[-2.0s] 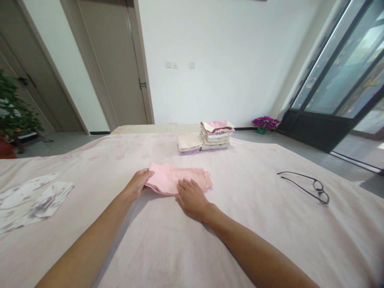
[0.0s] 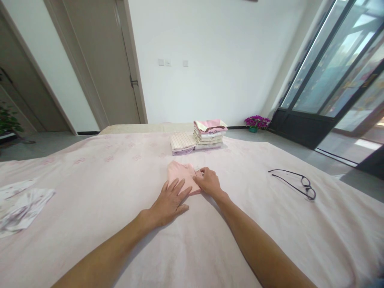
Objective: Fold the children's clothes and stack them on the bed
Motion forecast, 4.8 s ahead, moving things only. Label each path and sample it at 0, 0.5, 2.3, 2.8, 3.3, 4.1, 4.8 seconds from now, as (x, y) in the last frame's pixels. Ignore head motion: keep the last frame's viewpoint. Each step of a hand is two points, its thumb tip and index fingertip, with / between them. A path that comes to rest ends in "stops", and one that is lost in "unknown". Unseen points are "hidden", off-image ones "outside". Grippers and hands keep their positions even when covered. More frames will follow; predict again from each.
pink children's garment: (185, 176) (183, 179) (179, 137) (179, 137) (178, 137) (181, 138) (181, 138)
white patterned children's pants: (22, 206) (22, 206) (22, 206) (22, 206) (22, 206) (22, 206) outside
left hand: (187, 207)/(192, 188) (170, 182)/(174, 178) (158, 179)/(163, 173) (158, 178)/(163, 173) (158, 178)/(163, 173) (134, 177)/(134, 168) (36, 188)/(25, 183)
right hand: (196, 177)/(201, 172) (192, 176)/(195, 172) (187, 135)/(188, 133) (189, 134)/(190, 128) (183, 140)/(184, 136) (190, 179)/(189, 170) (190, 178)/(190, 170)

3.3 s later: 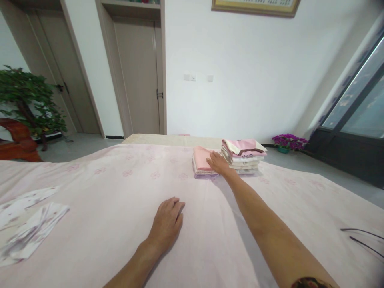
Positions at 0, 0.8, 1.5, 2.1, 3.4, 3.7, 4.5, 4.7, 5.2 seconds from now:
white patterned children's pants: (28, 222) (28, 222) outside (188, 266) (247, 285) (255, 278) (198, 242) (195, 239) (198, 231)
left hand: (179, 214)/(185, 205) (151, 207)/(152, 193) (48, 209)/(40, 200) (160, 229)/(166, 220) (205, 284)/(186, 220) outside/(262, 269) (125, 211)/(128, 205) (115, 220)/(122, 205) (123, 221)/(120, 223)
right hand: (209, 161)/(209, 157) (219, 221)/(217, 205) (220, 221)/(218, 206) (227, 216)/(220, 208) (262, 207)/(253, 209) (272, 214)/(251, 214) (252, 216)/(248, 215) (253, 215)/(249, 218) (248, 204)/(241, 194)

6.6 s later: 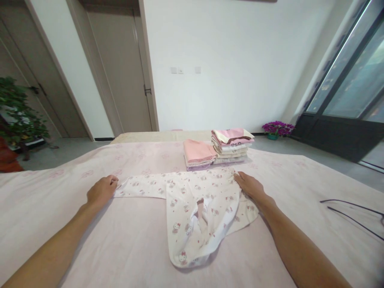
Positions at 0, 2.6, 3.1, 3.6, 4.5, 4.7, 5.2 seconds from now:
white patterned children's pants: (195, 204) (194, 222) (196, 215) (196, 212) (192, 222) (192, 225) (192, 230)
left hand: (114, 183)/(116, 182) outside/(81, 269) unknown
right hand: (236, 175)/(236, 179) (240, 184)/(242, 181) (247, 181)/(249, 185) (234, 172)/(236, 171) (256, 201)/(261, 196) (260, 199)/(261, 192) (238, 214)/(239, 198)

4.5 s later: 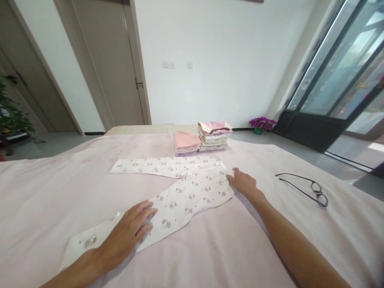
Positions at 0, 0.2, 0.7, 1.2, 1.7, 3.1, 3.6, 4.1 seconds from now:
white patterned children's pants: (179, 192) (179, 194) (178, 196) (178, 196) (178, 196) (173, 198) (180, 190) (179, 188)
left hand: (149, 223)/(156, 211) (148, 231)/(158, 212) (147, 240)/(159, 216) unknown
right hand: (229, 175)/(234, 172) (232, 174)/(234, 170) (213, 182)/(215, 173) (215, 190)/(220, 179) (221, 188)/(225, 178) (226, 181)/(225, 179) (220, 164)/(221, 163) (217, 161)/(218, 160)

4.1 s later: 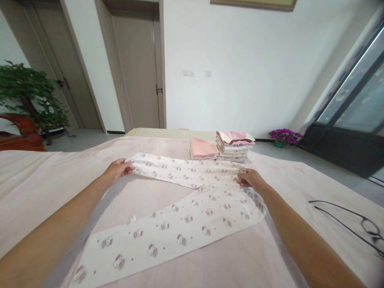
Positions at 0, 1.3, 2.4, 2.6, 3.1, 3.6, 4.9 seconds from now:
white patterned children's pants: (193, 200) (189, 222) (180, 187) (180, 187) (178, 186) (177, 186) (179, 191)
left hand: (135, 164)/(131, 163) (77, 248)/(83, 253) (121, 178)/(120, 173) (120, 179)/(120, 173) (166, 201)/(172, 195) (165, 201)/(171, 199) (193, 176)/(191, 177)
right hand: (237, 176)/(238, 175) (261, 187)/(255, 185) (237, 178)/(239, 177) (239, 179)/(241, 177) (239, 180)/(244, 175) (241, 183)/(245, 178) (222, 185)/(219, 185)

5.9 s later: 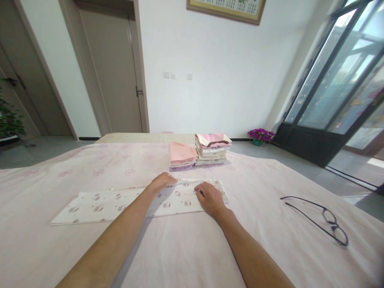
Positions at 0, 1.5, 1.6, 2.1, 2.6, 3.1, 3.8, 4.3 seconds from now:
left hand: (179, 182)/(172, 185) (96, 204)/(101, 191) (76, 205)/(80, 194) (55, 208)/(54, 212) (54, 211)/(56, 214) (58, 212)/(55, 216) (55, 210)/(53, 216) (54, 213)/(50, 221)
right hand: (199, 191)/(196, 191) (197, 191)/(197, 186) (197, 191)/(197, 185) (200, 192)/(198, 188) (223, 188)/(228, 185) (220, 188)/(224, 188) stops

